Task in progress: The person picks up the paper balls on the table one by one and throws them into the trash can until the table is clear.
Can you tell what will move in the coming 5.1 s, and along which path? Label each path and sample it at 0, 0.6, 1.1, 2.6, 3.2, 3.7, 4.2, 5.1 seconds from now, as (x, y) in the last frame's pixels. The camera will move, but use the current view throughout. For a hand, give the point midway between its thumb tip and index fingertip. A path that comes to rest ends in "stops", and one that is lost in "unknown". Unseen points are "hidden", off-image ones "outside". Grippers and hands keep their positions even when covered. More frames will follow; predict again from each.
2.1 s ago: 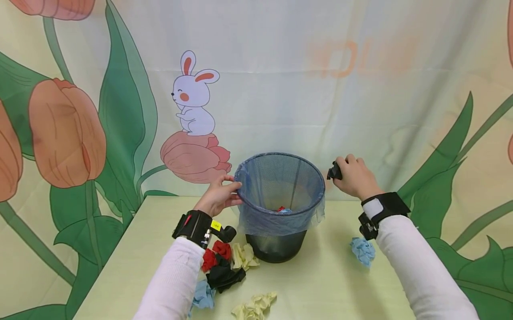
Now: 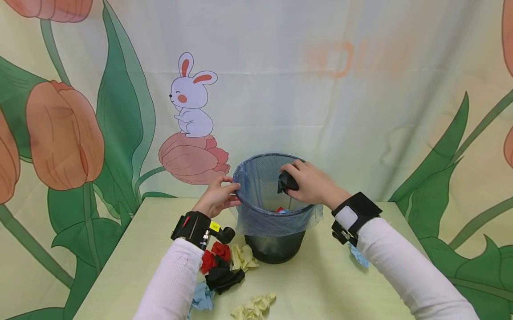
light blue paper ball: (358, 256) (358, 256) (358, 256) (358, 256) (358, 256) (358, 256) (352, 253) (348, 258)
right hand: (275, 179) (274, 176) (282, 173) (318, 194) (326, 215) (333, 227) (330, 241) (330, 249)

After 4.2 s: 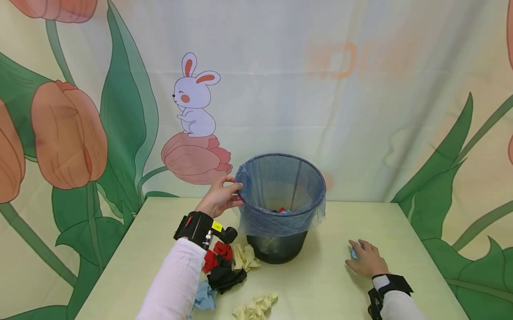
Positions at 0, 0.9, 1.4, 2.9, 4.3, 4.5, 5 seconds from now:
light blue paper ball: (355, 253) (351, 259) (350, 260) (345, 215) (332, 177) (327, 173) (312, 171)
right hand: (333, 241) (332, 250) (333, 251) (328, 210) (316, 175) (311, 171) (298, 171)

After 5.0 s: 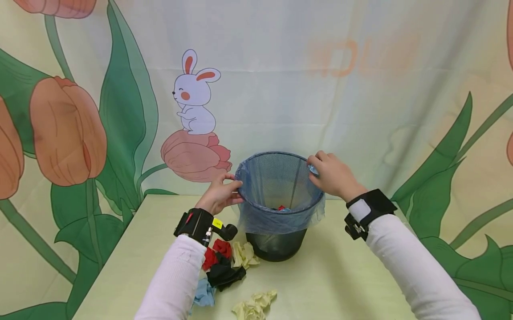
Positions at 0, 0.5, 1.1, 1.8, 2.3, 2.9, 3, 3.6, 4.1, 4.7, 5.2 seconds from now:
light blue paper ball: (313, 169) (297, 173) (286, 180) hidden hidden hidden hidden hidden hidden hidden hidden
left hand: (236, 178) (236, 178) (235, 178) (236, 178) (235, 178) (235, 178) (235, 178) (236, 178) (235, 178) (235, 178) (229, 195)
right hand: (297, 169) (282, 173) (272, 179) (285, 171) (298, 169) (308, 173) (309, 173) (310, 178) stops

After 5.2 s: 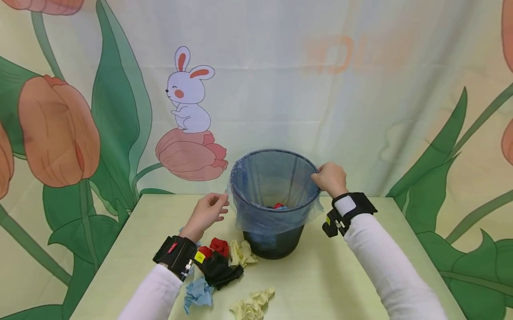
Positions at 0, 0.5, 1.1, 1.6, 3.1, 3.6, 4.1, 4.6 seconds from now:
pale yellow paper ball: (252, 305) (252, 305) (252, 305) (252, 305) (261, 297) (264, 300) (276, 289) (284, 273)
left hand: (225, 193) (238, 224) (254, 254) (263, 277) (257, 284) (261, 288) (267, 280) (277, 268)

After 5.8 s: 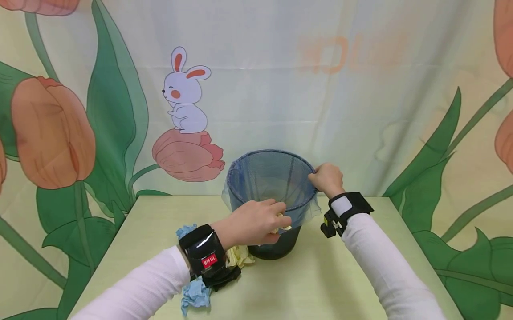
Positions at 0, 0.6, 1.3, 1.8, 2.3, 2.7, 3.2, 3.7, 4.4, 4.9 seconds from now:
pale yellow paper ball: (280, 224) (281, 205) (280, 179) (276, 170) (273, 168) (274, 168) (275, 198) stops
left hand: (274, 222) (277, 204) (278, 179) (274, 169) (271, 168) (273, 167) (273, 167) (271, 170) (270, 191) (276, 211)

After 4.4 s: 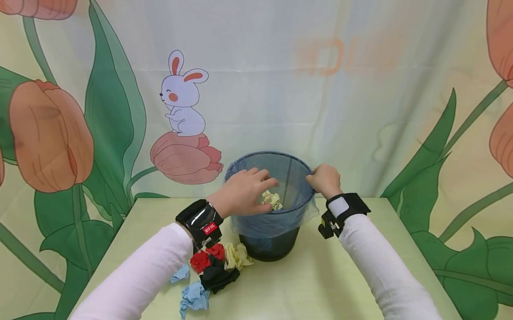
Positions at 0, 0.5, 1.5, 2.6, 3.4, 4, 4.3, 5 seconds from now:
light blue paper ball: (194, 298) (194, 298) (194, 298) (194, 298) (202, 296) (200, 292) (200, 291) (202, 277)
left hand: (267, 192) (273, 211) (249, 247) (208, 272) (208, 282) (204, 278) (204, 279) (206, 266)

